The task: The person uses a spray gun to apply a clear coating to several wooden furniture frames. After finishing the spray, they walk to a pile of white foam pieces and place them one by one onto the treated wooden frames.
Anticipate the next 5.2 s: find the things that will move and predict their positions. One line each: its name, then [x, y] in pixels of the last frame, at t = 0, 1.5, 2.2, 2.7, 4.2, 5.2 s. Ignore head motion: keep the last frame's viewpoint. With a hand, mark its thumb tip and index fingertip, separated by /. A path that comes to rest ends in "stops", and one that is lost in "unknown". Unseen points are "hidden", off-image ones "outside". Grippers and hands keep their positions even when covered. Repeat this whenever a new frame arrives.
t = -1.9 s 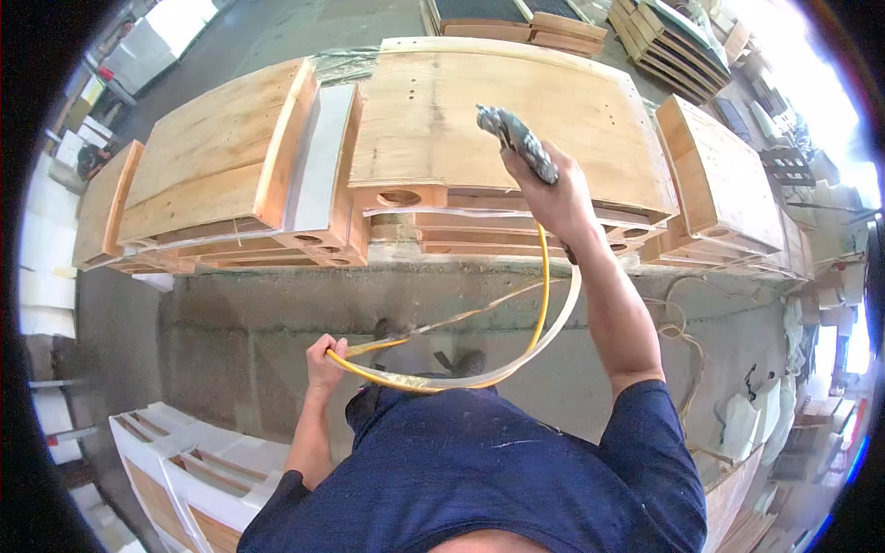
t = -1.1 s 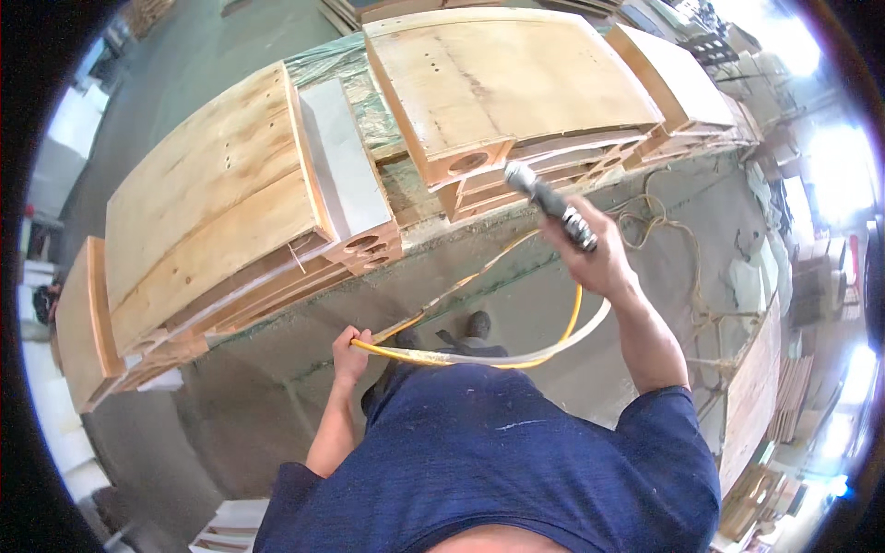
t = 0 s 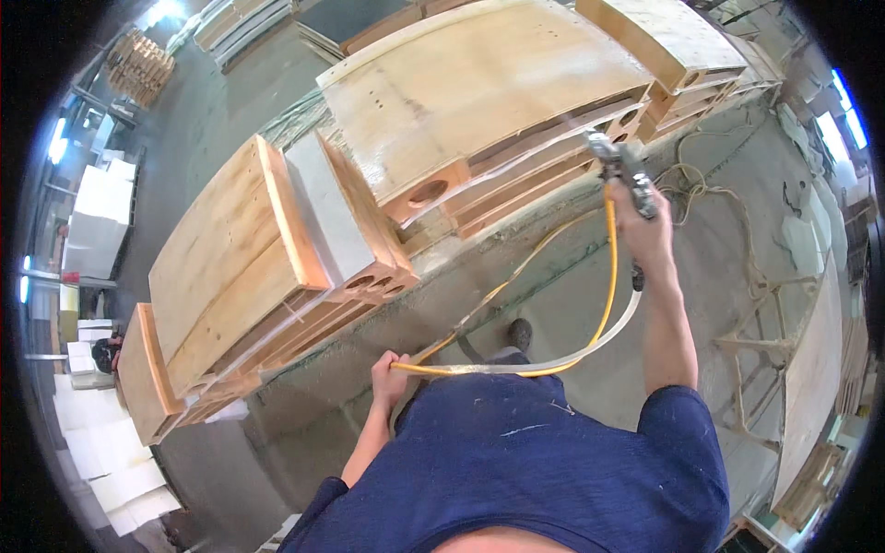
metal spray gun: [628, 173] [719, 209] [464, 282] [244, 258] [219, 375] [362, 500]
yellow and clear hoses: [519, 369] [522, 389] [449, 423] [372, 420] [329, 444] [358, 432]
left hand: [406, 356]/[399, 368] [409, 361]/[399, 371] [346, 403]/[340, 412] [289, 425]/[289, 434] [246, 428]/[245, 436] [285, 393]/[286, 394]
right hand: [613, 183]/[616, 193] [709, 203]/[700, 215] [455, 297]/[469, 295] [239, 277]/[262, 265] [216, 384]/[228, 378] [347, 504]/[360, 497]

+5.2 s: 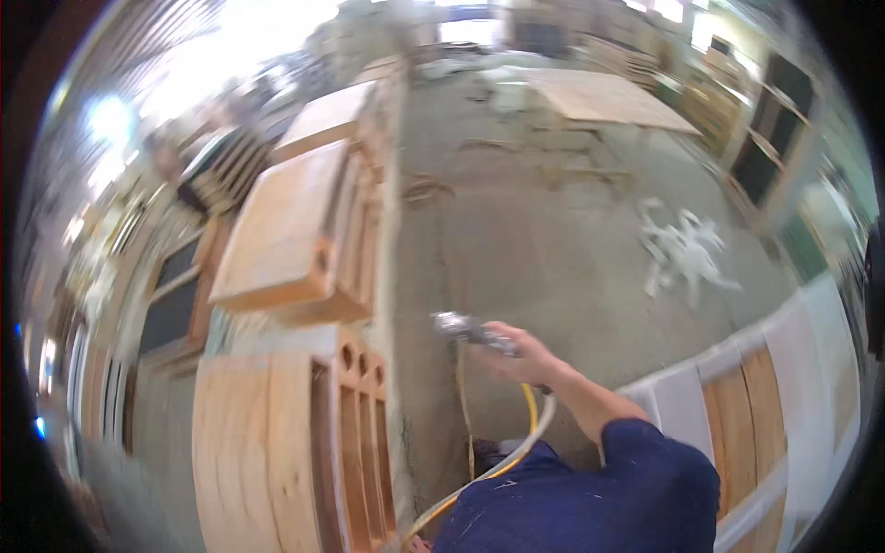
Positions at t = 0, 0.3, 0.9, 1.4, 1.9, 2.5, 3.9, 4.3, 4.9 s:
metal spray gun: [474, 333] [458, 338] [405, 354] [464, 332] [518, 367] [474, 332] [557, 117] [550, 87] [542, 57]
yellow and clear hoses: [491, 474] [498, 467] [482, 465] [480, 467] [507, 485] [488, 456] [518, 239] [515, 191] [526, 133]
left hand: [413, 526]/[417, 529] [419, 543]/[423, 545] [432, 541]/[434, 544] [411, 509]/[412, 512] [422, 528]/[422, 530] [422, 506]/[421, 508] [439, 239]/[436, 242] [452, 191]/[450, 194] [469, 133]/[467, 135]
right hand: [479, 356]/[476, 344] [459, 355]/[458, 351] [409, 377]/[401, 361] [463, 354]/[461, 338] [518, 388]/[515, 375] [483, 350]/[476, 329] [551, 119]/[553, 120] [545, 89]/[547, 91] [539, 59]/[543, 61]

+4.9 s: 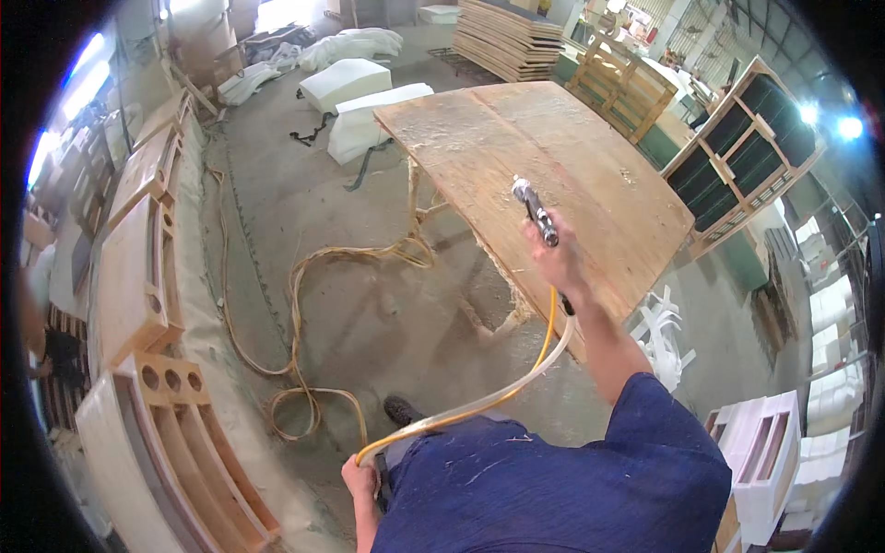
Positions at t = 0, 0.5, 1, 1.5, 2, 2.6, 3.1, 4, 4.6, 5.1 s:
metal spray gun: [535, 210] [483, 90] [495, 60] [496, 53] [494, 45] [501, 41] [503, 33] [507, 24] [515, 11] [345, 112]
yellow and clear hoses: [481, 405] [445, 286] [445, 218] [446, 219] [451, 211] [455, 209] [456, 205] [460, 198] [457, 186] [380, 268]
left hand: [371, 460]/[368, 462] [346, 332]/[342, 341] [353, 249]/[347, 253] [356, 250]/[350, 257] [364, 245]/[358, 251] [370, 245]/[364, 251] [370, 245]/[366, 251] [371, 244]/[366, 250] [375, 242]/[369, 247] [356, 380]/[360, 389]
right hand: [529, 227]/[536, 223] [475, 95]/[487, 97] [489, 63]/[499, 68] [490, 57]/[500, 60] [489, 49]/[499, 54] [495, 43]/[504, 50] [496, 37]/[506, 44] [500, 26]/[509, 34] [502, 10]/[508, 20] [349, 115]/[346, 123]

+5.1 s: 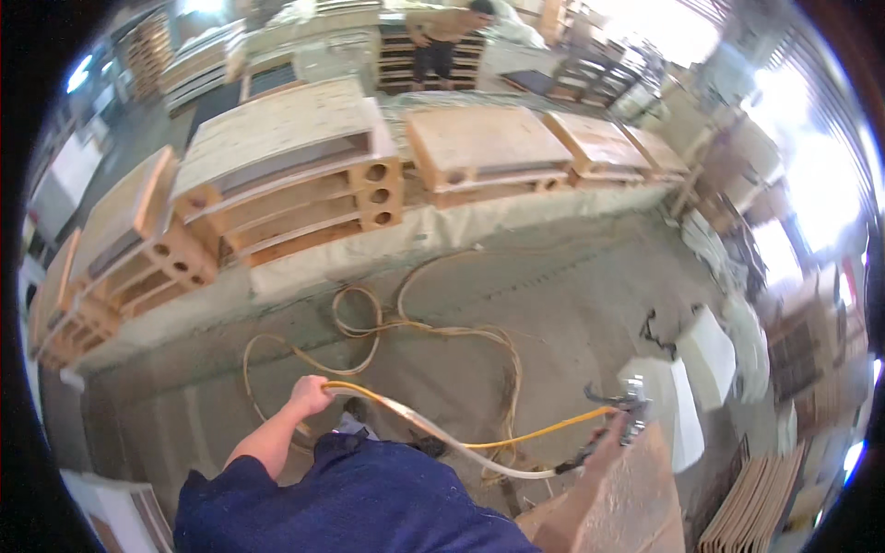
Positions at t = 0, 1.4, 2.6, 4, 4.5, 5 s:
metal spray gun: [631, 412] [202, 129] [149, 211] [100, 226] [114, 208] [116, 176]
yellow and clear hoses: [449, 441] [262, 320] [200, 345] [158, 352] [157, 345] [146, 328]
left hand: [334, 395]/[328, 394] [200, 409]/[200, 411] [143, 380]/[142, 384] [113, 369]/[112, 367] [112, 361]/[113, 363] [109, 356]/[109, 359]
right hand: [625, 418]/[617, 414] [192, 140]/[204, 145] [143, 222]/[154, 210] [94, 234]/[103, 233] [109, 216]/[116, 217] [112, 187]/[121, 192]

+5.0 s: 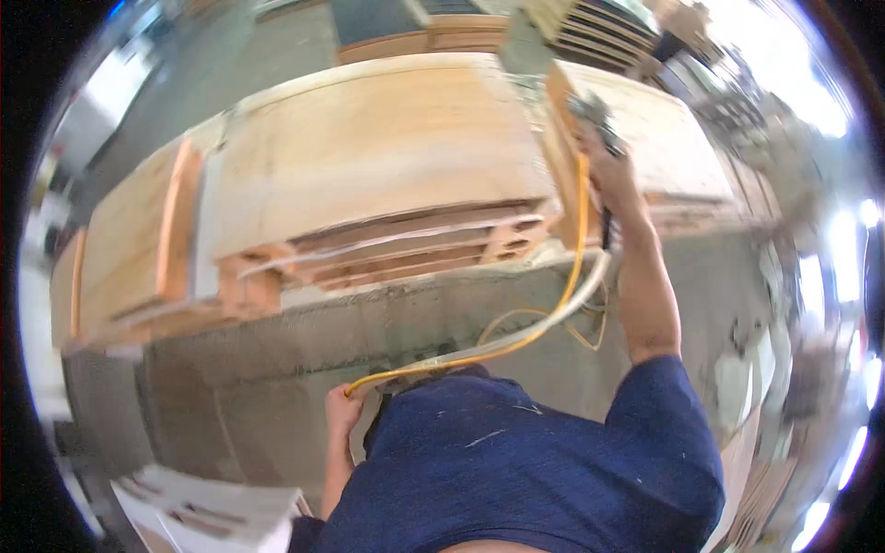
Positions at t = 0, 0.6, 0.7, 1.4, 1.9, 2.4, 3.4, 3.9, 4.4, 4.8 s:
metal spray gun: [596, 122] [251, 163] [245, 166] [516, 269] [232, 249] [126, 234] [61, 296] [67, 347] [68, 348] [97, 350]
yellow and clear hoses: [491, 350] [357, 363] [353, 367] [378, 418] [306, 406] [229, 405] [153, 400] [152, 415] [159, 419] [176, 432]
left hand: [361, 395]/[356, 397] [262, 419]/[260, 420] [255, 421]/[253, 421] [244, 404]/[241, 400] [219, 438]/[216, 437] [173, 435]/[171, 436] [129, 430]/[130, 430] stops
right hand: [582, 135]/[581, 151] [244, 190]/[272, 186] [233, 189]/[263, 186] [498, 274]/[491, 294] [223, 271]/[238, 264] [122, 252]/[139, 245] [61, 306]/[68, 300] [66, 355]/[69, 344] [68, 359]/[71, 348] [96, 355]/[104, 353]

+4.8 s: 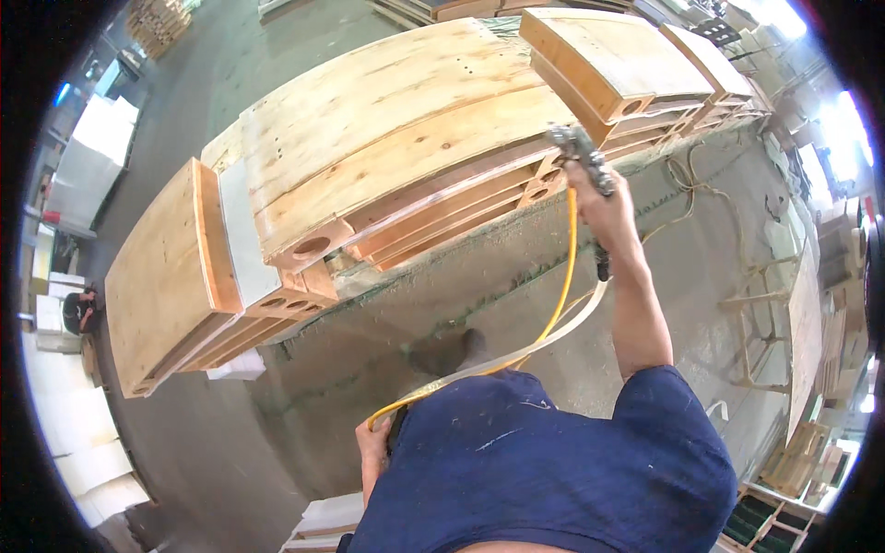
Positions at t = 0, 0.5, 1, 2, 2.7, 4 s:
metal spray gun: [584, 156] [479, 178] [310, 290] [585, 266] [420, 314] [532, 221]
yellow and clear hoses: [498, 364] [443, 367] [369, 412] [413, 403] [382, 411] [423, 398]
left hand: [388, 420]/[383, 418] [333, 412]/[330, 405] [276, 422]/[277, 421] [303, 408]/[303, 403] [286, 420]/[287, 418] [300, 417]/[298, 416]
right hand: [571, 169]/[571, 172] [463, 189]/[471, 196] [295, 308]/[315, 304] [562, 268]/[563, 283] [402, 329]/[422, 325] [513, 229]/[512, 251]

